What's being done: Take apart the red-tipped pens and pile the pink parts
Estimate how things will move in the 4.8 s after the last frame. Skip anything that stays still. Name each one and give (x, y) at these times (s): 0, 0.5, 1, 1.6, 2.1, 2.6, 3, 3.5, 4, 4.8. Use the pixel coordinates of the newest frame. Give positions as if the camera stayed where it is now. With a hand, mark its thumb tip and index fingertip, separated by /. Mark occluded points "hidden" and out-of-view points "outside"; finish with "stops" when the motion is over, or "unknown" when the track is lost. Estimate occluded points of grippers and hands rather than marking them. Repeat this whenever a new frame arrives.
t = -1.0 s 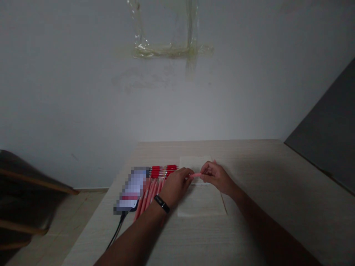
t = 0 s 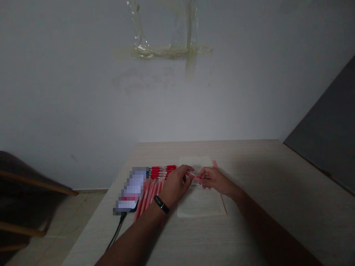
left hand: (191, 178)/(194, 172) (191, 177)/(193, 173) (191, 182)/(194, 177) (190, 180)/(191, 178) (186, 180)/(188, 176) (190, 179)/(191, 174) (186, 180)/(190, 176) (192, 181)/(193, 177) (190, 180)/(190, 182) (189, 182)/(190, 183)
right hand: (199, 182)/(199, 180) (199, 183)/(200, 179) (201, 176)/(202, 177) (202, 174)/(204, 176) (203, 175)/(205, 177) (204, 174)/(206, 175) (204, 176)/(205, 178) (201, 181)/(201, 181) stops

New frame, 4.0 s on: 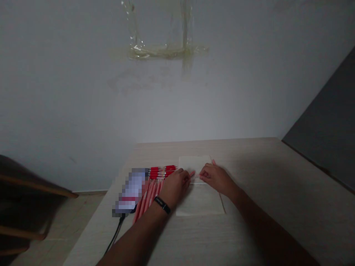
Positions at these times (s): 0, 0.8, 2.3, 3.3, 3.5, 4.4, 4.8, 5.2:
left hand: (189, 180)/(189, 182) (188, 181)/(189, 183) (189, 181)/(191, 179) (186, 177)/(185, 176) (179, 169)/(177, 174) (180, 170)/(180, 172) stops
right hand: (201, 178)/(202, 179) (200, 179)/(202, 179) (200, 179)/(200, 181) (212, 169)/(213, 171) (216, 163)/(221, 170) (214, 164)/(221, 173) (213, 165)/(219, 173) (210, 170)/(211, 173)

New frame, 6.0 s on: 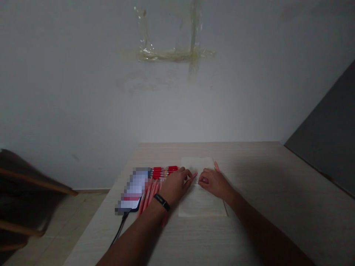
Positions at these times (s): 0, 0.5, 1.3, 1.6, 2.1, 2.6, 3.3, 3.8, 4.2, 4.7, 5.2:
small pink pen plunger: (201, 180) (199, 181) (202, 179) (201, 182) (198, 186) (197, 203) (200, 178) (198, 179) (199, 179) (199, 178) hidden
right hand: (200, 182)/(201, 184) (200, 183)/(201, 183) (203, 180)/(205, 183) (203, 181)/(205, 183) (203, 177)/(206, 180) (199, 203)/(200, 200) (203, 180)/(203, 181) (201, 179)/(201, 180) (198, 181)/(198, 180) (199, 180)/(200, 180) (205, 175)/(206, 176)

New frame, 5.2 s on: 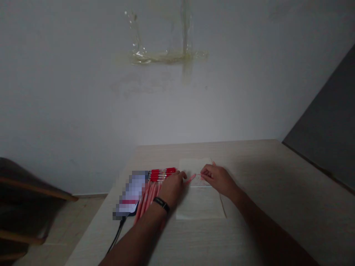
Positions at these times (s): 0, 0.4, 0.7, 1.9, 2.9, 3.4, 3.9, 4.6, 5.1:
white pen refill: (200, 187) (200, 187) (200, 187) (200, 187) (200, 187) (200, 189) (199, 185) (197, 178) (196, 179)
left hand: (188, 181)/(187, 180) (184, 182)/(188, 178) (185, 181)/(190, 179) (188, 182)/(190, 180) (188, 184)/(189, 183) (187, 183)/(188, 183) (192, 186)/(193, 188) (190, 180)/(190, 183) (192, 180)/(191, 184)
right hand: (202, 176)/(203, 177) (203, 175)/(204, 176) (205, 171)/(205, 171) (206, 174)/(204, 175) (212, 188)/(211, 187) (213, 190)/(212, 189) (207, 188)/(206, 187) (207, 176)/(208, 176) (204, 179)/(205, 180)

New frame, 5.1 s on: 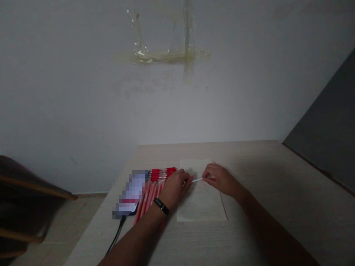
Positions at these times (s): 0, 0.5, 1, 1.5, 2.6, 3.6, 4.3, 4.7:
pink pen barrel, upper half: (189, 182) (188, 182) (186, 182) (187, 183) (190, 183) (191, 182) (189, 174) (192, 178)
pink pen barrel, lower half: (205, 180) (206, 179) (207, 171) (206, 172) (198, 180) (204, 175) (210, 171) (207, 173)
white pen refill: (197, 180) (196, 177) (194, 176) (194, 178) hidden hidden (200, 170) (200, 175)
left hand: (192, 180)/(191, 184) (188, 182)/(190, 183) (189, 183)/(188, 183) (188, 183)/(189, 184) (196, 183)/(195, 178) (190, 183)/(189, 180) (186, 180)/(188, 178) (185, 182)/(191, 179)
right hand: (204, 179)/(206, 180) (205, 180)/(208, 179) (210, 171)/(209, 171) (208, 173)/(208, 173) (199, 184)/(196, 183) (204, 178)/(202, 177) (212, 173)/(208, 172) (209, 174)/(204, 173)

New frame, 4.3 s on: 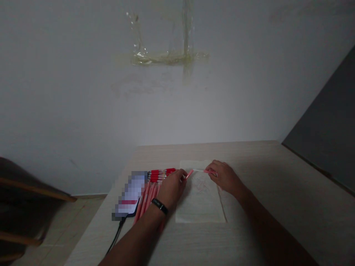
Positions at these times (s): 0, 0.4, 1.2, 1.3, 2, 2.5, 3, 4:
right hand: (212, 173)/(207, 173) (209, 174)/(204, 174) (211, 184)/(204, 168) (210, 183)/(204, 167) (206, 175)/(208, 174) (206, 174)/(207, 172) (207, 179)/(209, 177) (207, 175)/(210, 181)

